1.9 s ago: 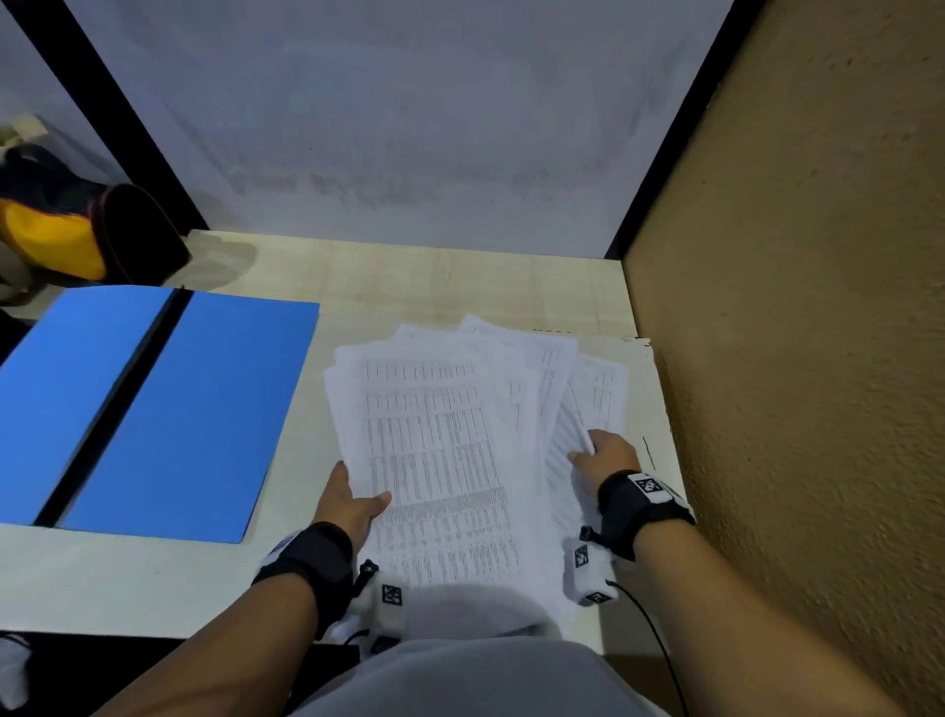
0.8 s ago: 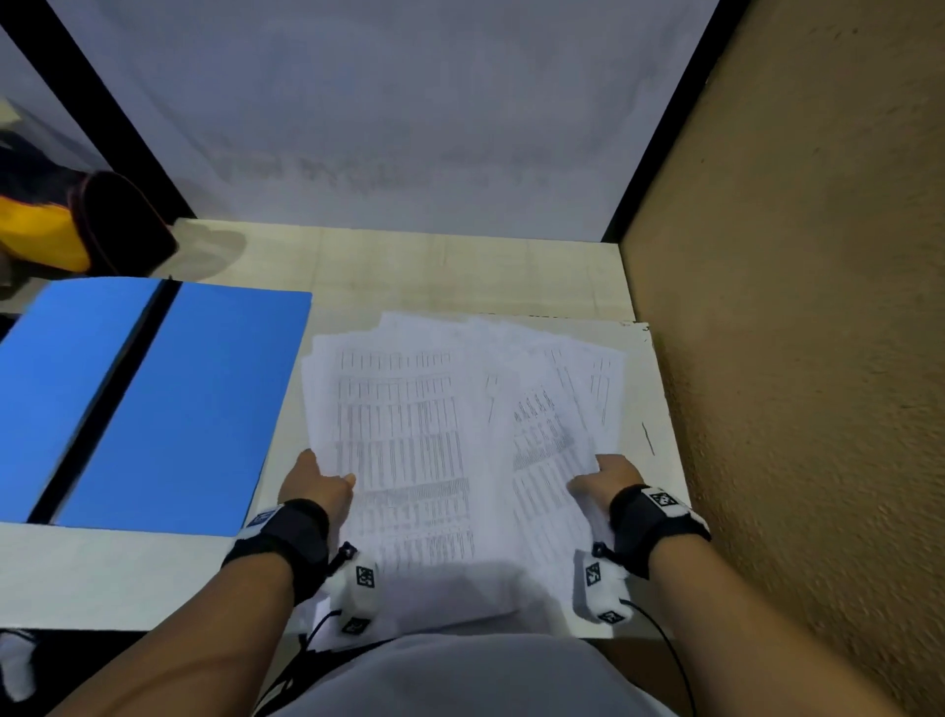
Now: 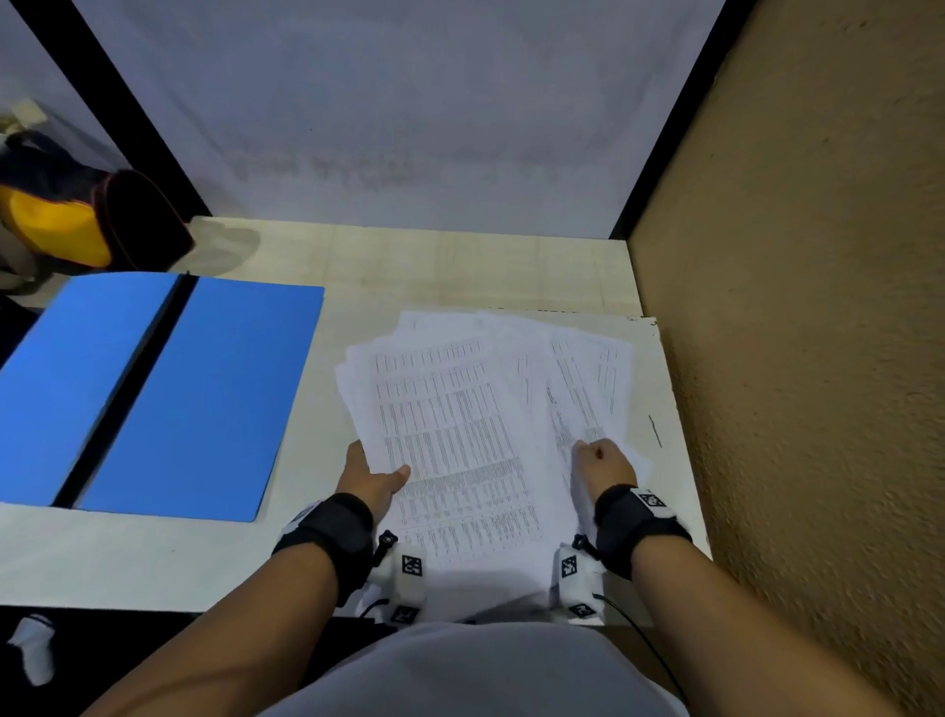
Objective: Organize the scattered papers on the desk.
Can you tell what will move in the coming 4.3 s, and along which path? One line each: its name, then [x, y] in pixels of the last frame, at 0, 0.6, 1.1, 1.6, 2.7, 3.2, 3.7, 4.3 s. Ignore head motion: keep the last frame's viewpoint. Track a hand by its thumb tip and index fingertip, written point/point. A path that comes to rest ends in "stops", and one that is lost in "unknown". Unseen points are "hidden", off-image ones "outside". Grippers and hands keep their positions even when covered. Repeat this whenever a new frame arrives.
stack of white printed papers: [475, 458] [489, 453] [490, 414] [401, 431] [445, 442] [427, 474] [465, 445] [450, 447]
left hand: [405, 472]/[380, 447] [435, 472]/[397, 458] [434, 440]/[402, 413] [368, 453]/[357, 443] [409, 465]/[386, 454] [410, 474]/[395, 454] [387, 439]/[374, 442] [392, 472]/[376, 451]
right hand: [576, 447]/[577, 459] [553, 448]/[577, 451] [562, 457]/[562, 423] [566, 457]/[645, 419] [742, 300]/[730, 293] [615, 335]/[635, 300] [546, 452]/[552, 461] [551, 456]/[600, 418]

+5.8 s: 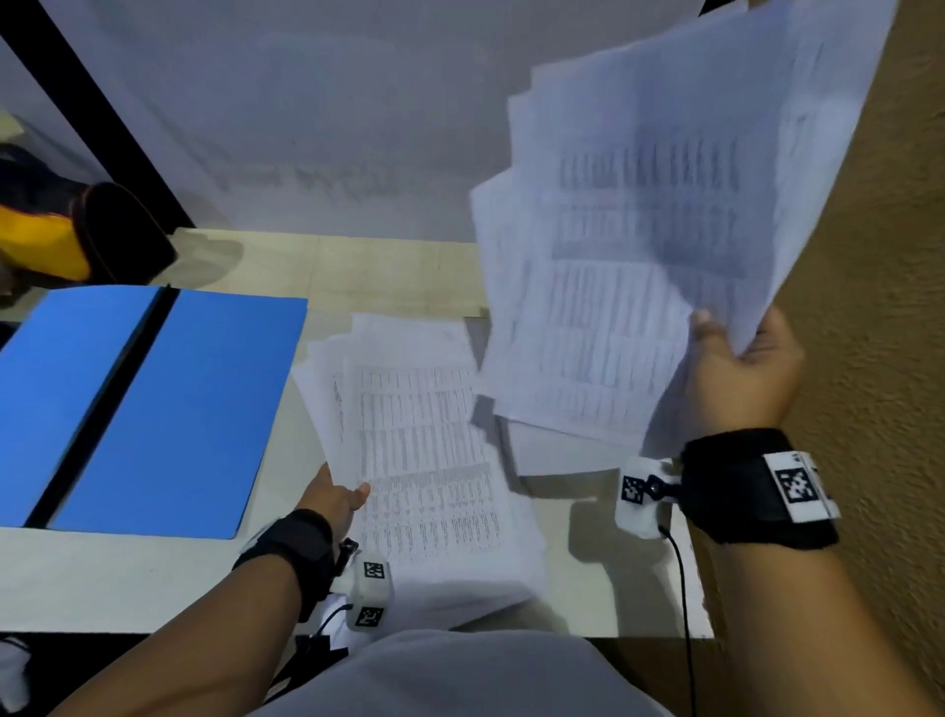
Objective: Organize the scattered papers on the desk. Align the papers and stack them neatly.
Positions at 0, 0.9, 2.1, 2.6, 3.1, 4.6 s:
stack of white printed papers: [424, 466] [472, 427] [480, 349] [482, 344] [481, 352] [479, 366]
left hand: [366, 483]/[348, 466] [400, 453]/[396, 405] [413, 390]/[394, 341] [417, 401]/[402, 344] [412, 401]/[399, 344] [415, 378]/[395, 319]
right hand: [703, 309]/[705, 297] [511, 441]/[539, 429] [611, 404]/[620, 377] [574, 405]/[615, 325] [573, 381]/[597, 338] [527, 381]/[594, 319]

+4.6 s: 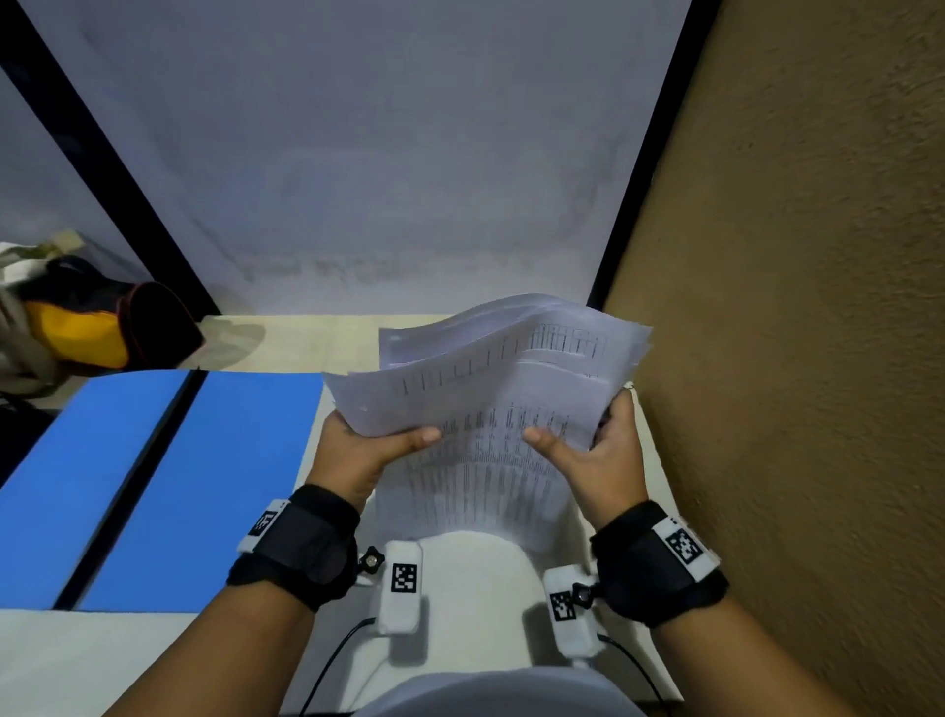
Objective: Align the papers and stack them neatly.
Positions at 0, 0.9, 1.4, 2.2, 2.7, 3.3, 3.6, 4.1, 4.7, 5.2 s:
right hand: [527, 436]/[581, 379] [553, 397]/[635, 321] [552, 411]/[600, 355] [549, 417]/[560, 373] [548, 411]/[572, 366] [584, 391]/[582, 367] [622, 393]/[617, 383] [544, 404]/[587, 344] [539, 417]/[562, 370] [529, 435]/[571, 371]

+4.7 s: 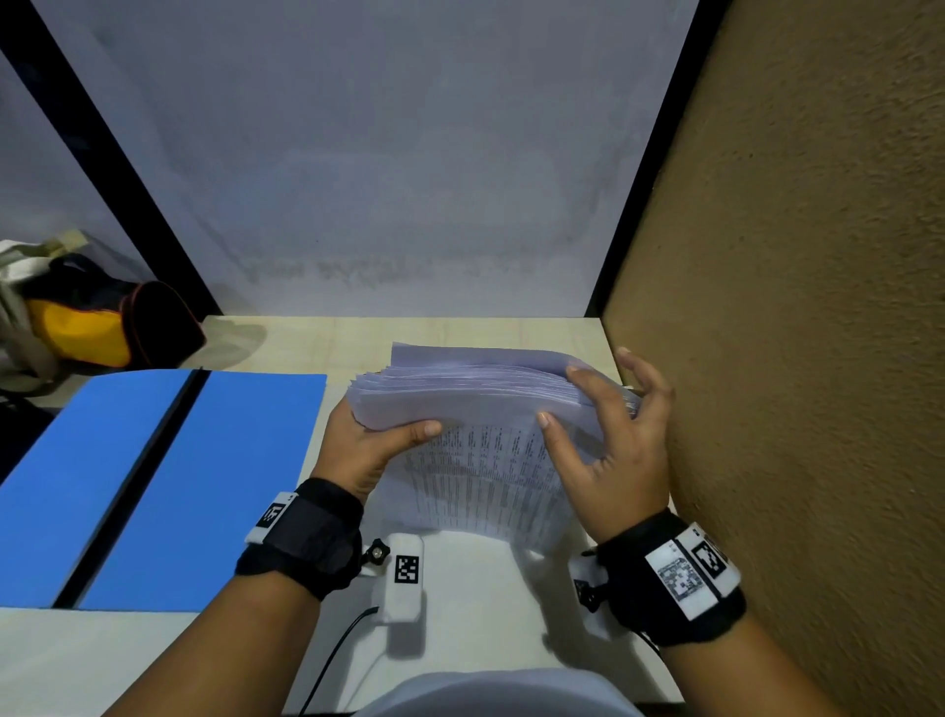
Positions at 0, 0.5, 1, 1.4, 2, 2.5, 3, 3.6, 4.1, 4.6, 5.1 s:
stack of white printed papers: [484, 441] [487, 442] [482, 441] [491, 442] [491, 426] [482, 429] [487, 429] [494, 432] [500, 432] [503, 445] [506, 441]
left hand: [438, 432]/[415, 376] [441, 439]/[426, 386] [449, 444]/[432, 385] [462, 460]/[438, 407] [452, 423]/[433, 396] [432, 356]/[403, 337] [430, 358]/[398, 343] [439, 395]/[390, 368] [481, 441]/[449, 390] [462, 448]/[447, 407] [463, 446]/[441, 399]
right hand: [545, 418]/[568, 372] [535, 436]/[577, 373] [529, 433]/[553, 380] [520, 454]/[573, 398] [542, 432]/[550, 403] [548, 401]/[562, 356] [563, 405]/[564, 368] [578, 401]/[618, 360] [535, 442]/[557, 404] [565, 438]/[583, 386] [560, 435]/[608, 382]

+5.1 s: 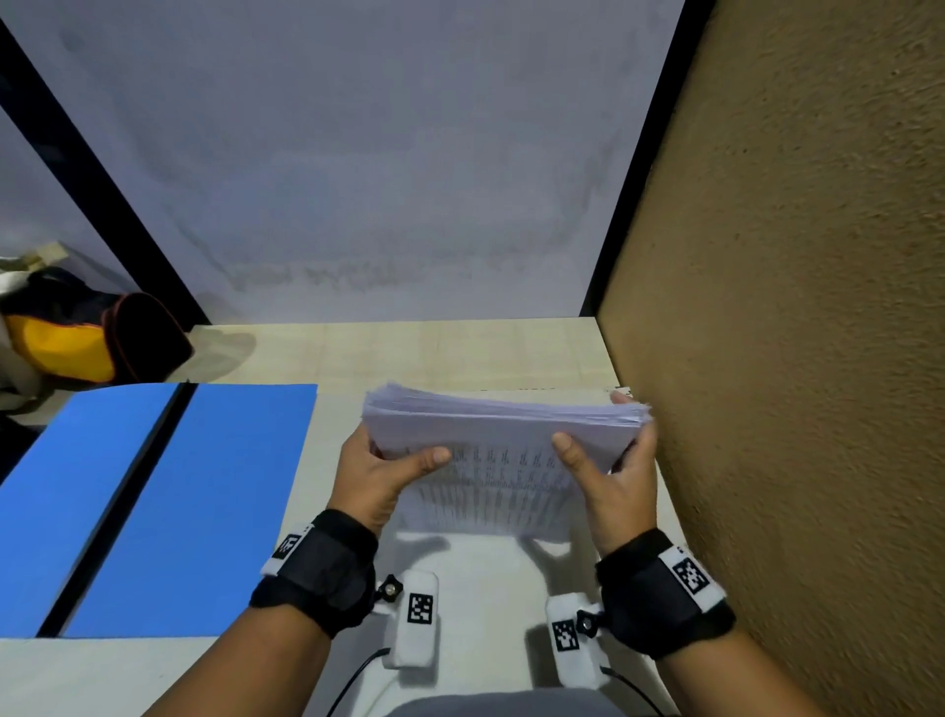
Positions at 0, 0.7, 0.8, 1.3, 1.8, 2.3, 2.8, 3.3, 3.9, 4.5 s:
stack of white printed papers: [498, 458] [498, 439] [497, 452] [494, 452] [493, 449] [492, 426] [487, 434] [479, 438] [486, 422] [477, 451]
left hand: [453, 466]/[430, 414] [450, 444]/[433, 421] [452, 449]/[426, 417] [428, 422]/[410, 397] [430, 443]/[423, 417] [457, 455]/[423, 411] [414, 344]/[405, 361] [393, 351]/[397, 367] [430, 372]/[402, 382] [448, 462]/[427, 423]
right hand: [553, 454]/[603, 393] [557, 444]/[568, 416] [551, 454]/[572, 416] [546, 453]/[569, 415] [540, 460]/[564, 426] [520, 460]/[566, 417] [552, 404]/[571, 357] [538, 418]/[568, 375] [569, 407]/[574, 373] [517, 424]/[530, 376]

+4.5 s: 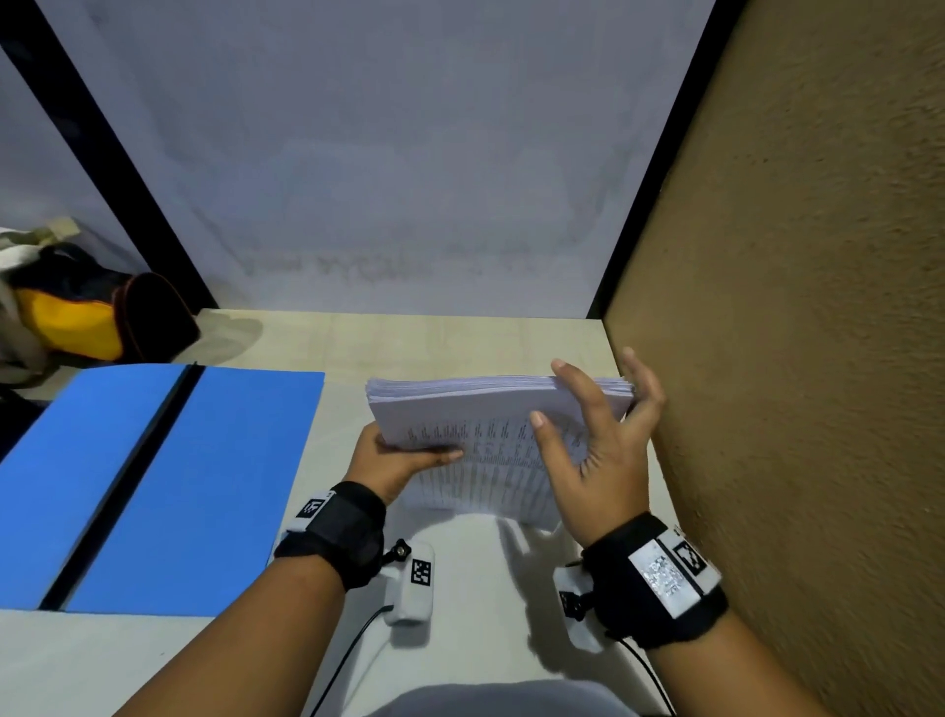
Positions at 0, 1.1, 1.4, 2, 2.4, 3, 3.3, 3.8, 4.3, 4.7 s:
stack of white printed papers: [490, 444] [483, 435] [493, 439] [496, 414] [489, 426] [494, 432] [496, 430] [496, 443] [495, 425] [490, 435]
left hand: [460, 454]/[440, 414] [455, 444]/[442, 406] [456, 444]/[442, 406] [453, 391]/[432, 363] [413, 341]/[406, 351] [455, 394]/[423, 364] [460, 408]/[436, 369] [458, 446]/[443, 403] [437, 437]/[426, 406] [434, 430]/[408, 395]
right hand: [533, 418]/[549, 371] [521, 423]/[546, 343] [537, 430]/[604, 354] [555, 391]/[573, 364] [557, 394]/[561, 358] [544, 419]/[574, 390] [523, 445]/[543, 410] [531, 454]/[555, 414] [554, 453]/[564, 426] [549, 429]/[567, 394]

